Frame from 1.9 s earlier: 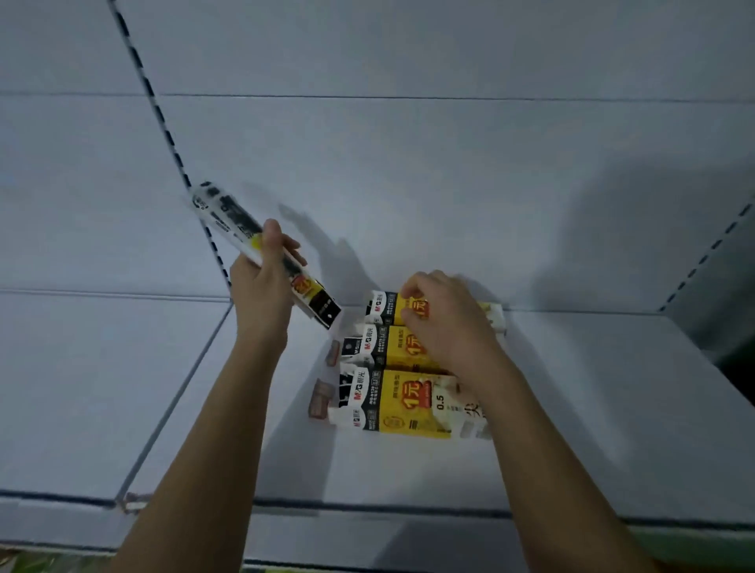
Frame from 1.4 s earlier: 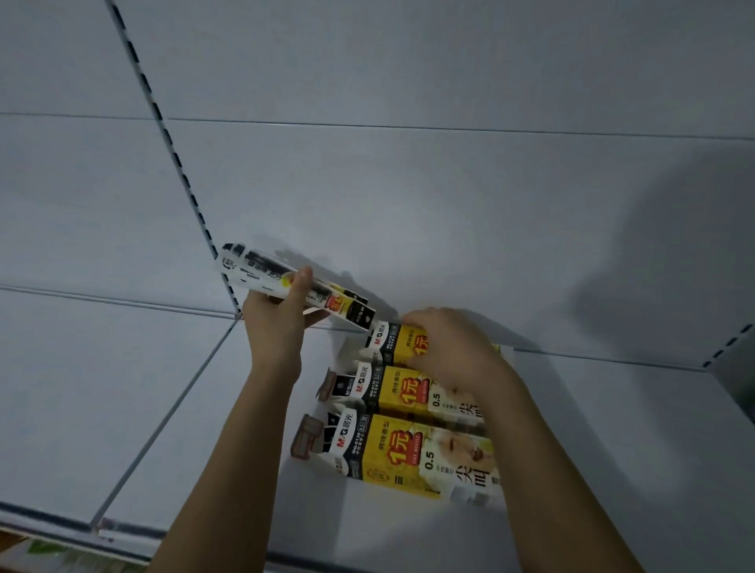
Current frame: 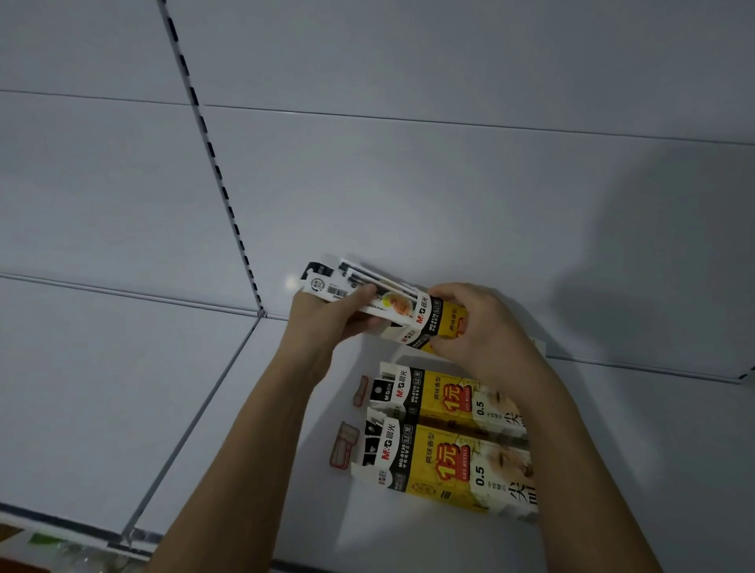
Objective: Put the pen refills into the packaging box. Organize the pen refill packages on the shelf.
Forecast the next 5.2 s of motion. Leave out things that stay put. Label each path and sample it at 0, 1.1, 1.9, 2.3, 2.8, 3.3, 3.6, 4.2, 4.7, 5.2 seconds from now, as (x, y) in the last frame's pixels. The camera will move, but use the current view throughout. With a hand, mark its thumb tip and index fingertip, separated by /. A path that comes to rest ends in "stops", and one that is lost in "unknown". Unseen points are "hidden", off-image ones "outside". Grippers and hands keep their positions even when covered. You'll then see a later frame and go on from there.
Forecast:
first bunch of pen refill packets: (372, 295) (380, 313) (378, 293) (385, 286) hidden hidden hidden hidden hidden hidden
yellow and white refill box: (466, 328) (474, 347) (461, 333) (461, 331) (463, 331) (480, 358) (530, 397) (440, 500) hidden hidden
left hand: (372, 293)/(370, 292) (400, 309)/(396, 311) (392, 294)/(350, 257) (393, 281)/(391, 284) (392, 297)/(403, 292) (394, 329)/(398, 320) (363, 380)/(352, 352) outside outside outside
right hand: (425, 337)/(423, 288) (427, 360)/(423, 316) (419, 345)/(416, 293) (408, 342)/(407, 293) (422, 342)/(420, 291) (426, 359)/(419, 316) (409, 362)/(396, 343) outside outside outside

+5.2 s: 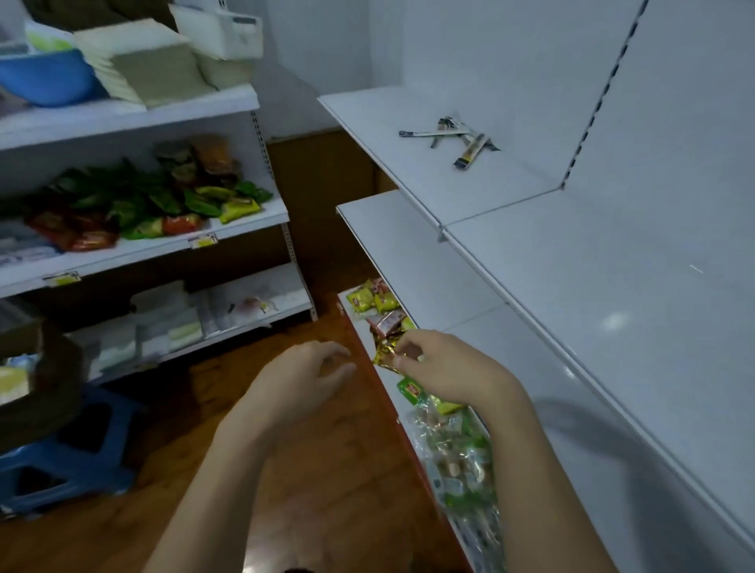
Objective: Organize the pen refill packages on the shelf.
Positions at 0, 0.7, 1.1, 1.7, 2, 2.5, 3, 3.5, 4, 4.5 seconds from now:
second bunch of pen refill packets: (455, 138) (455, 138) (455, 138) (451, 135) (454, 145) (448, 141) (443, 144) (436, 142) (433, 143) (426, 107)
left hand: (356, 364)/(354, 351) (279, 217)/(287, 213) (298, 148)/(305, 146) (425, 131)/(442, 121) (434, 132)/(448, 130) (425, 144)/(451, 126) (426, 130)/(451, 132) (428, 131)/(454, 128) (430, 145)/(432, 136) (416, 114)/(419, 107)
right hand: (391, 355)/(390, 348) (298, 213)/(305, 217) (351, 141)/(357, 147) (452, 139)/(472, 137) (455, 160)/(460, 152) (445, 157)/(444, 142) (466, 120)/(476, 125) (454, 119)/(448, 137) (461, 107)/(451, 121) (413, 74)/(428, 79)

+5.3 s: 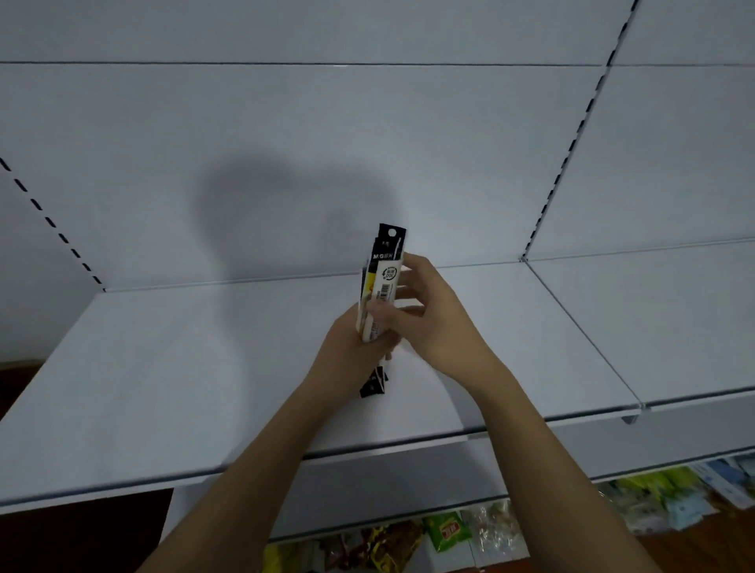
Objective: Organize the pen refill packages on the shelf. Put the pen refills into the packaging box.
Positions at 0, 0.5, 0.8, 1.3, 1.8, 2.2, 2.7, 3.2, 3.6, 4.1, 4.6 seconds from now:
second bunch of pen refill packets: (381, 305) (409, 336) (537, 439) outside outside outside outside outside outside outside outside
left hand: (394, 324)/(396, 302) (400, 363)/(392, 354) (520, 477)/(517, 460) outside outside outside outside outside outside outside outside
right hand: (370, 297)/(383, 257) (453, 394)/(443, 398) (557, 504)/(555, 488) outside outside outside outside outside outside outside outside

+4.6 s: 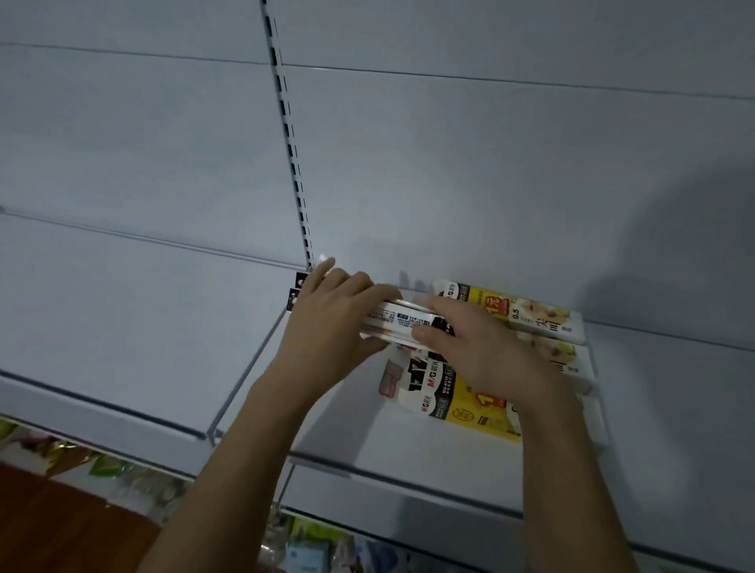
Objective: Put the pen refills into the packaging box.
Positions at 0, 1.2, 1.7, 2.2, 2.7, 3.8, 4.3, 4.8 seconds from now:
second bunch of pen refill packets: (375, 314) (385, 293) (411, 297) (420, 295) (402, 300) (418, 306) (425, 303) (416, 300)
yellow and white refill box: (507, 311) (502, 308) (503, 311) (504, 309) (515, 310) (503, 309) (503, 309) (491, 308)
left hand: (397, 338)/(392, 300) (410, 299)/(416, 280) (426, 307)/(429, 283) (427, 294)/(437, 283) (411, 319)/(422, 287) (411, 282)/(404, 292) (425, 281)/(420, 296) (414, 277)/(413, 287)
right hand: (412, 321)/(405, 321) (448, 316)/(444, 275) (446, 315)/(440, 276) (446, 314)/(439, 278) (443, 315)/(438, 278) (595, 307)/(589, 323) (606, 318)/(584, 327) (604, 334)/(600, 319)

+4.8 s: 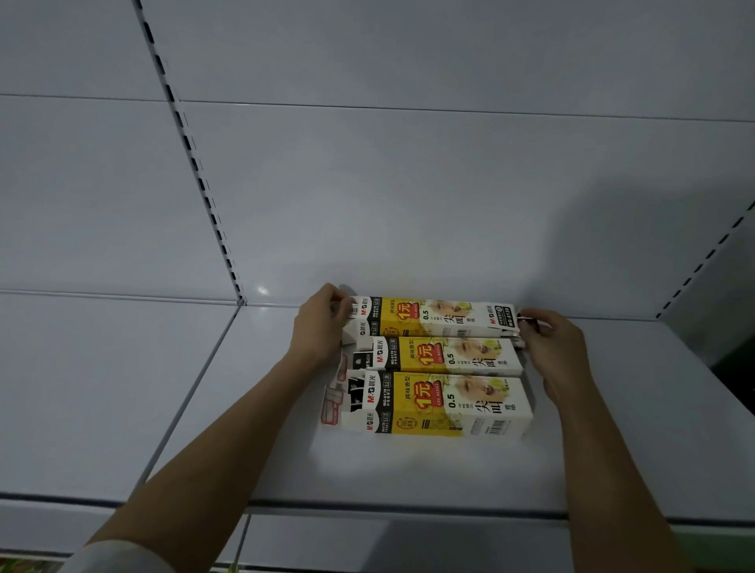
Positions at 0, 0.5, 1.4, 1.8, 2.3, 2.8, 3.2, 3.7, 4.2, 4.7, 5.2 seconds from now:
second bunch of pen refill packets: (352, 319) (284, 314) (284, 314) (284, 314) (284, 314) (284, 314) (284, 314) (284, 314) (284, 314) (284, 314) (291, 319)
yellow and white refill box: (427, 317) (415, 317) (408, 316) (403, 316) (398, 315) (396, 314) (397, 312) (391, 312) stops
left hand: (348, 297)/(348, 307) (419, 310)/(422, 294) (398, 317)/(400, 288) (395, 325)/(400, 288) (392, 322)/(398, 289) (465, 342)/(466, 311) (464, 334)/(463, 297) (461, 336)/(470, 290) (460, 334)/(462, 287) (448, 312)/(445, 278) (296, 335)/(310, 298)
right hand: (525, 325)/(520, 312) (501, 334)/(503, 320) (481, 342)/(478, 328) (510, 319)/(500, 321) (471, 322)/(467, 328) (467, 317)/(464, 320) (470, 314)/(464, 316) (464, 319)/(462, 321) (456, 311)/(458, 325) (465, 292)/(479, 283) (330, 326)/(343, 302)

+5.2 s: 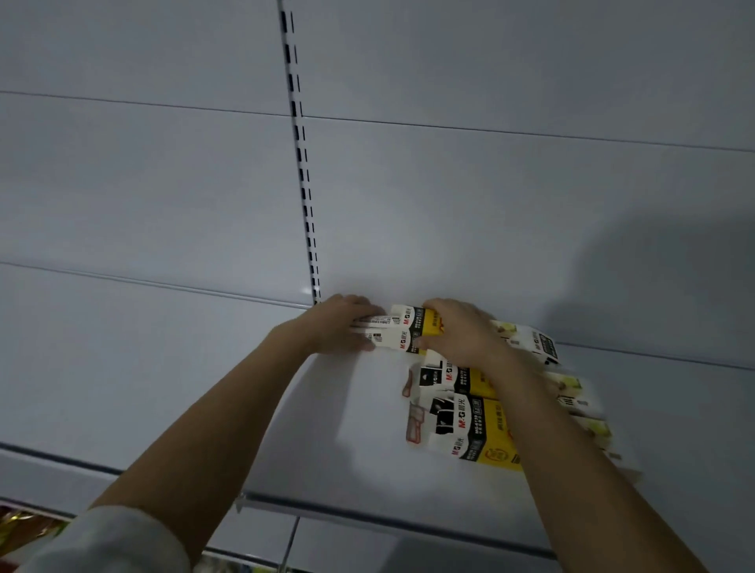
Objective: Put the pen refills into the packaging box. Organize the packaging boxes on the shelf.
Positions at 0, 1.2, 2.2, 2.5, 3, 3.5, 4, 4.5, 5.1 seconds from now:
second bunch of pen refill packets: (368, 330) (318, 327) (420, 407) (382, 382) (362, 421) (396, 422) (410, 419) (418, 427) (449, 425)
left hand: (371, 346)/(384, 310) (359, 343)/(357, 333) (450, 423)/(445, 393) (388, 392)/(380, 386) (407, 419)/(430, 392) (442, 426)/(457, 404) (439, 431)/(451, 411) (421, 448)/(426, 389) (448, 431)/(459, 406)
right hand: (408, 341)/(419, 317) (319, 285)/(299, 268) (452, 305)/(451, 368) (450, 363)/(454, 364) (452, 441)/(453, 383) (455, 440)/(457, 382) (450, 447)/(453, 391) (578, 405)/(612, 411) (577, 409)/(615, 410)

